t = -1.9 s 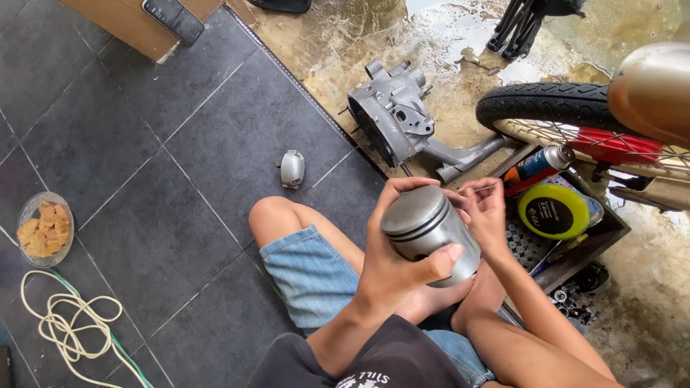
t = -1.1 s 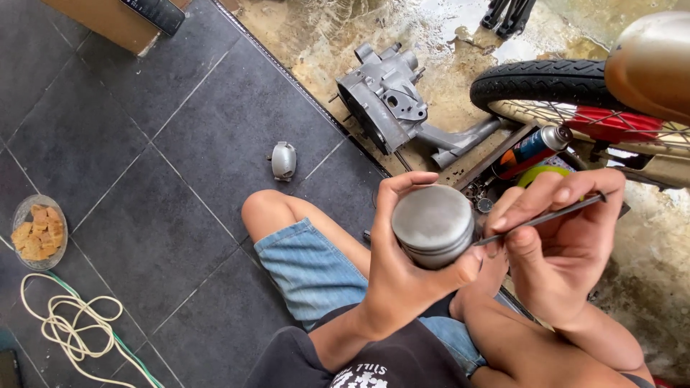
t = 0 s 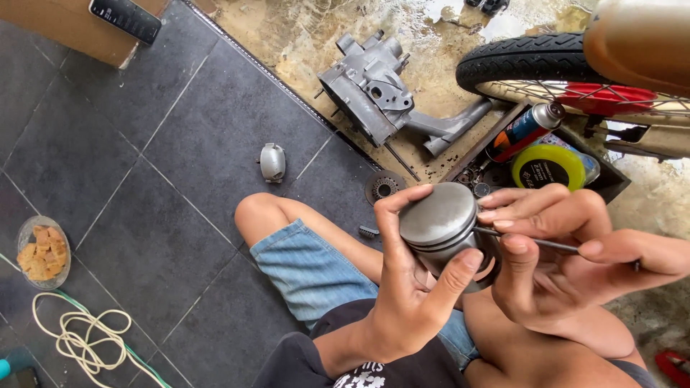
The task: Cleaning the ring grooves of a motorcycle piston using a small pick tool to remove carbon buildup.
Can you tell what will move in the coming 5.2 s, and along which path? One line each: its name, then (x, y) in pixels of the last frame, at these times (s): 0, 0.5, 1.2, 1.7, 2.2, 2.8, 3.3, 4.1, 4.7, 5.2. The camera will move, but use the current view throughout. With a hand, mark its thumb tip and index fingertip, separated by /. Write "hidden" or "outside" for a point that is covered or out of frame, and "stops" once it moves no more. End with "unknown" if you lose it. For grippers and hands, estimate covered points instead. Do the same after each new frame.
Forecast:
silver metal piston: (445, 231) (449, 231) (447, 236) (447, 238) (447, 241) (443, 245) (439, 244) (445, 234) (432, 229) (434, 245)
thin dark nail-like pick tool: (555, 246) (537, 280) (543, 268) (541, 256) (543, 266) (541, 273) (527, 264) (530, 271) (508, 280) (509, 302)
left hand: (473, 259)/(428, 189) (473, 255)/(429, 195) (465, 259)/(428, 200) (468, 260)/(433, 202) (470, 264)/(430, 204) (466, 272)/(425, 209) (452, 262)/(427, 203) (492, 270)/(439, 193) (475, 257)/(422, 193) (479, 285)/(422, 209)
right hand: (511, 233)/(599, 250) (504, 281)/(578, 294) (507, 256)/(564, 281) (503, 238)/(575, 252) (503, 250)/(565, 273) (509, 254)/(565, 277) (492, 252)/(547, 269) (483, 248)/(484, 257) (464, 246)/(468, 244) (470, 275)/(467, 270)

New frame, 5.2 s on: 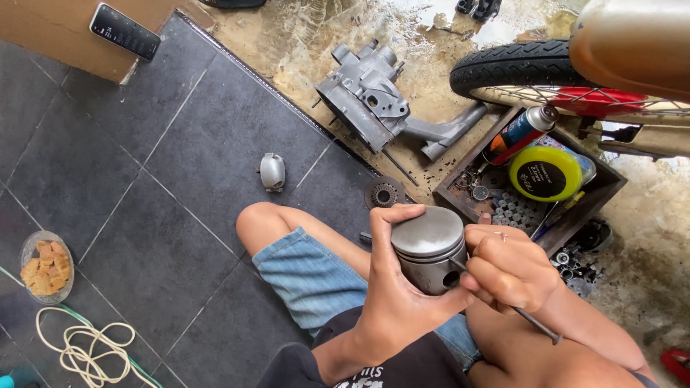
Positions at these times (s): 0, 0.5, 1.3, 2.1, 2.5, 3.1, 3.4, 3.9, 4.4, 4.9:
thin dark nail-like pick tool: (505, 301) (507, 300) (500, 285) (521, 265) (523, 263) (520, 257) (527, 253) (526, 242) (521, 265) (526, 230)
left hand: (474, 285)/(417, 212) (477, 288)/(422, 213) (466, 280)/(414, 211) (470, 280)/(419, 214) (471, 275)/(420, 205) (474, 274)/(420, 208) (474, 267)/(419, 210) (470, 266)/(415, 207) stops
right hand: (466, 276)/(464, 271) (461, 279)/(461, 271) (457, 266)/(455, 260) (485, 252)/(477, 262) (481, 246)/(476, 257) (470, 249)/(471, 263) (480, 240)/(481, 260) (483, 233)/(483, 254) (468, 250)/(470, 269) (484, 223)/(483, 244)

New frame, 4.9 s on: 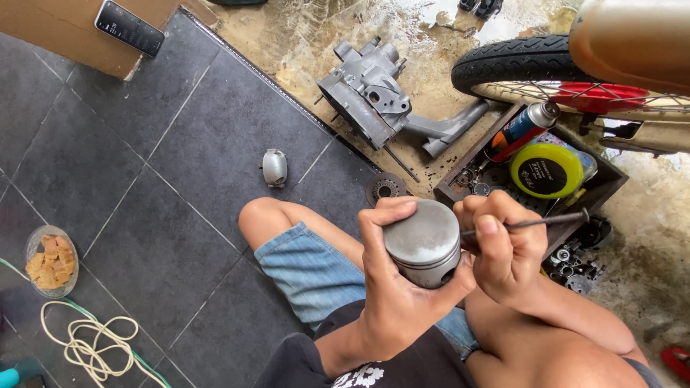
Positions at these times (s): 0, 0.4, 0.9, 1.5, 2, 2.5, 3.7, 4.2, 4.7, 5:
silver metal piston: (423, 241) (423, 236) (426, 240) (446, 245) (447, 237) (444, 223) (450, 237) (455, 242) (431, 227) (428, 247)
thin dark nail-like pick tool: (524, 224) (513, 266) (526, 261) (548, 189) (591, 208) (550, 214) (530, 252) (568, 212) (521, 290) (509, 302)
left hand: (467, 257)/(411, 207) (477, 259)/(412, 203) (478, 268)/(417, 209) (472, 273)/(428, 184) (465, 261)/(445, 185) (477, 249)/(431, 177) (475, 261)/(440, 195) (485, 308)/(438, 190) (452, 310)/(433, 169) (458, 291)/(432, 187)
right hand: (483, 217)/(482, 238) (458, 250)/(462, 266) (475, 249)/(474, 268) (524, 185)/(516, 206) (566, 195)/(557, 195) (510, 217)/(598, 180) (495, 257)/(561, 250) (536, 209)/(601, 203) (491, 291)/(519, 269) (474, 298)/(488, 269)

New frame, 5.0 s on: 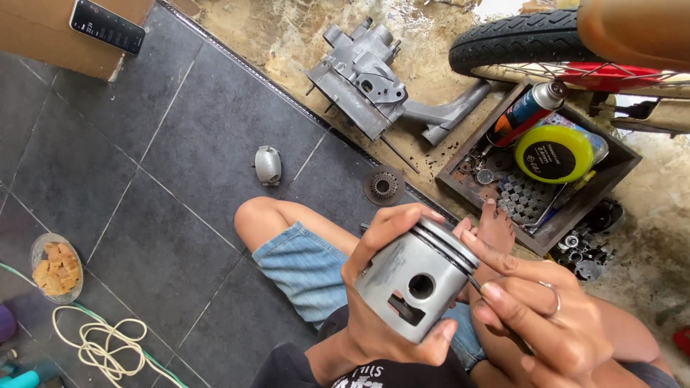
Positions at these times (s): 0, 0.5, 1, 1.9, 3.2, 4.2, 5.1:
silver metal piston: (416, 278) (434, 291) (432, 294) (434, 302) (428, 295) (424, 288) (419, 287)
thin dark nail-like pick tool: (509, 325) (513, 330) (540, 336) (522, 345) (536, 322) (511, 332) (513, 311)
left hand: (451, 324)/(417, 212) (468, 336)/(444, 231) (460, 337)/(441, 238) (469, 330)/(443, 256) (458, 329)/(438, 238) (454, 332)/(439, 242) (445, 326)/(430, 228)
right hand: (471, 319)/(484, 291) (507, 326)/(499, 295) (478, 321)/(514, 318) (492, 323)/(505, 310) (504, 311)/(494, 286) (476, 320)/(493, 306) (484, 291)/(557, 349)

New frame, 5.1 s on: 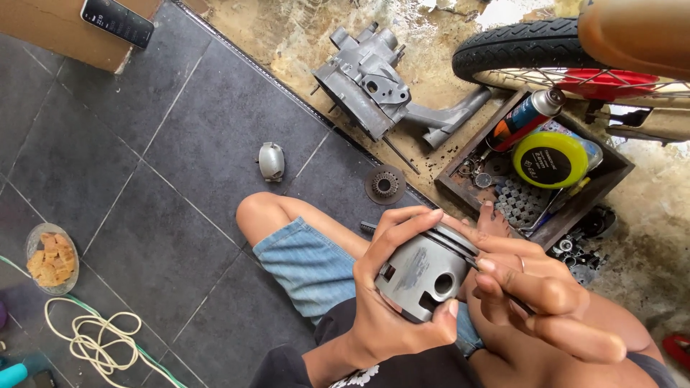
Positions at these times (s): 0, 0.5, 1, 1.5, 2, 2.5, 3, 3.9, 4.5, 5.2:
silver metal piston: (426, 273) (434, 274) (432, 272) (430, 273) (432, 275) (436, 274) (439, 269) (437, 251) (431, 255) (432, 258)
thin dark nail-like pick tool: (515, 300) (516, 307) (522, 291) (521, 303) (546, 275) (560, 287) (556, 307) (540, 309) (532, 319) (518, 298)
left hand: (450, 311)/(438, 215) (463, 311)/(456, 226) (460, 306)/(452, 220) (456, 311)/(443, 219) (460, 314)/(452, 228) (454, 318)/(457, 226) (450, 320)/(455, 226) (442, 308)/(433, 209) (458, 298)/(433, 222) (470, 286)/(430, 226)
right hand: (487, 282)/(558, 333) (485, 294)/(519, 317) (486, 283)/(530, 304) (487, 279)/(498, 273) (513, 262)/(582, 276) (531, 295)/(597, 288) (522, 293)/(542, 296) (512, 311)/(582, 324) (463, 293)/(497, 300) (483, 293)/(549, 310)

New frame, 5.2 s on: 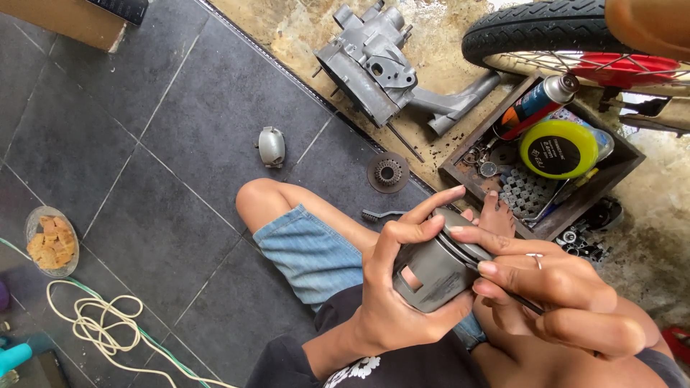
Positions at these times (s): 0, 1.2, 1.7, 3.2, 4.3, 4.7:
silver metal piston: (439, 262) (433, 264) (431, 267) (460, 269) (430, 284) (434, 284)
thin dark nail-like pick tool: (528, 304) (519, 300) (539, 318) (568, 299) (540, 317) (527, 306)
left hand: (478, 291)/(437, 229) (473, 292)/(431, 234) (457, 305)/(437, 235) (489, 315)/(450, 197) (469, 314)/(430, 220) (480, 316)/(434, 223)
right hand: (491, 298)/(562, 318) (477, 285)/(543, 312) (491, 306)/(564, 323) (522, 288)/(532, 281) (476, 283)/(506, 283) (470, 284)/(560, 315)

